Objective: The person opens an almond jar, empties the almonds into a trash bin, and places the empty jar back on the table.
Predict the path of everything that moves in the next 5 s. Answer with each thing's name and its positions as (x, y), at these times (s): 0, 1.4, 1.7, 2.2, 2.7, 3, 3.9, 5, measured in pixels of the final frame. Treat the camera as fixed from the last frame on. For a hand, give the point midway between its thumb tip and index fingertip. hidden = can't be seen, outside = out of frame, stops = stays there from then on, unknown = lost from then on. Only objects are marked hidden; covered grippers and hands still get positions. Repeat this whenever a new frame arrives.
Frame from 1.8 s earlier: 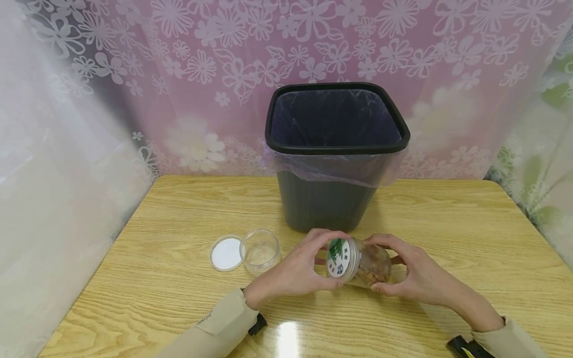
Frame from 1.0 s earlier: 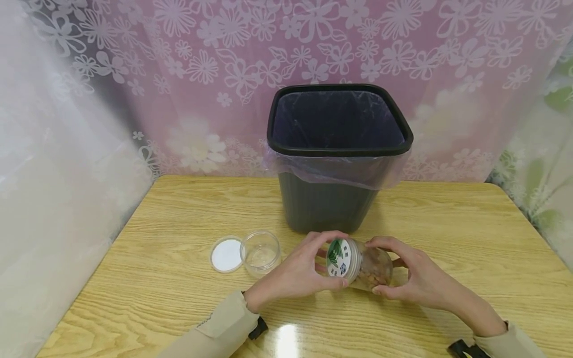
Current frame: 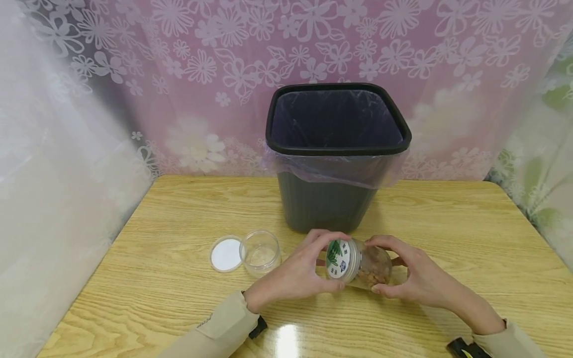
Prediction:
white jar lid with green label: (339, 259) (339, 258) (338, 258) (337, 258) (337, 258) (337, 259) (332, 261) (328, 276)
left hand: (353, 261) (352, 260) (351, 260) (352, 259) (352, 259) (351, 260) (345, 260) (344, 269)

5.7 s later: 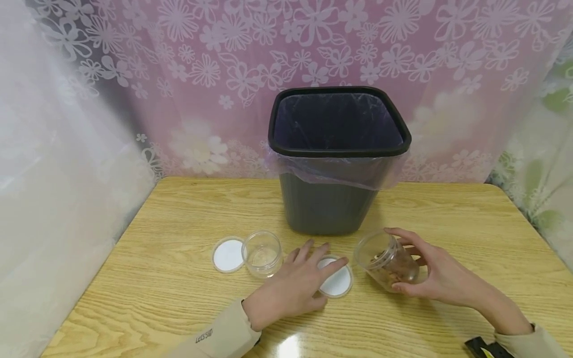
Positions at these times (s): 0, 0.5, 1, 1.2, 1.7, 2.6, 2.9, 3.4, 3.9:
clear plastic almond jar: (387, 262) (387, 261) (389, 260) (389, 261) (392, 261) (407, 254) (421, 244) (440, 221) (459, 193)
brown almonds: (392, 268) (392, 268) (394, 268) (394, 268) (397, 269) (413, 261) (425, 251) (443, 228) (462, 202)
left hand: (342, 276) (333, 262) (330, 246) (323, 239) (303, 229) (279, 187) (281, 175) (303, 166) (316, 161)
right hand: (393, 257) (393, 255) (395, 254) (395, 255) (397, 255) (417, 251) (431, 241) (453, 220) (467, 195)

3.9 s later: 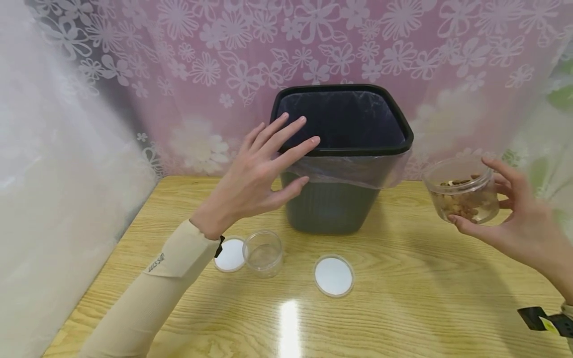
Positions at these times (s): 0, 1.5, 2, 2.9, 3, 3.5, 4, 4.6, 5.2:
clear plastic almond jar: (462, 192) (471, 123) (443, 98) (421, 83) (420, 83) (422, 82) (421, 83) (417, 83) (416, 84)
brown almonds: (465, 201) (468, 131) (443, 114) (416, 98) (415, 98) (415, 102) (414, 102) (406, 104) (409, 104)
left hand: (317, 160) (338, 169) stops
right hand: (471, 194) (477, 126) (439, 112) (423, 98) (422, 98) (423, 99) (419, 98) stops

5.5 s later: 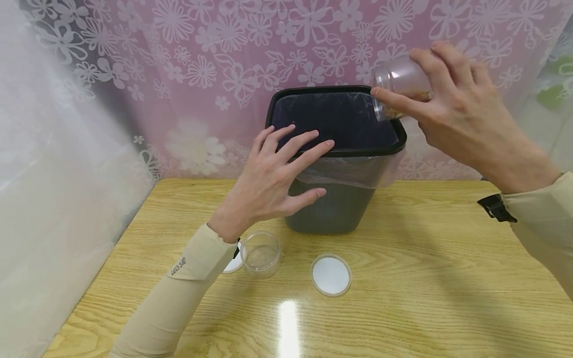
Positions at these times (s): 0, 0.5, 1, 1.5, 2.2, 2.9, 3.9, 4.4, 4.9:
clear plastic almond jar: (407, 87) (406, 88) (406, 90) (403, 91) (392, 93) (389, 94) (380, 92) (382, 78) (367, 95)
brown almonds: (403, 104) (403, 106) (374, 122) hidden hidden hidden hidden hidden hidden
right hand: (405, 100) (404, 104) (404, 105) (404, 111) (396, 114) (394, 116) (385, 101) (384, 98) (380, 98)

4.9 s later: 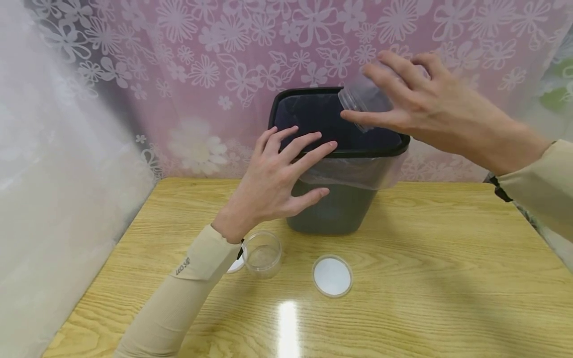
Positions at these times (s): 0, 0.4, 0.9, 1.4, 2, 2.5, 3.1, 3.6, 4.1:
clear plastic almond jar: (371, 95) (374, 94) (380, 87) (383, 85) (374, 90) (381, 86) (410, 92) (431, 100) (452, 121)
right hand: (383, 99) (383, 96) (384, 96) (392, 94) (392, 96) (397, 94) (410, 106) (439, 109) (467, 129)

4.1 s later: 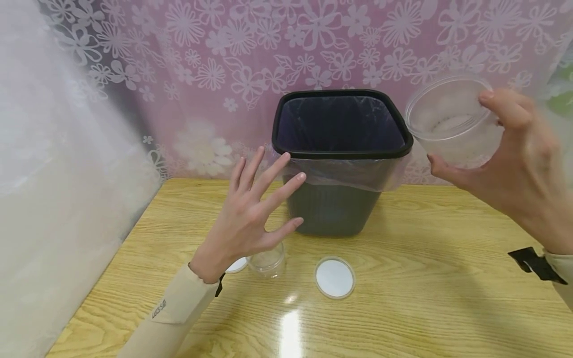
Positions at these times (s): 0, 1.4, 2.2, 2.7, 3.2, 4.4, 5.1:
clear plastic almond jar: (454, 123) (463, 186) (441, 213) (428, 226) (419, 236) (386, 258) (377, 264)
left hand: (308, 199) (303, 253) (300, 259) (296, 257) (286, 254) (258, 246) unknown
right hand: (469, 132) (479, 198) (455, 218) (438, 228) (428, 238) (395, 261) (383, 264)

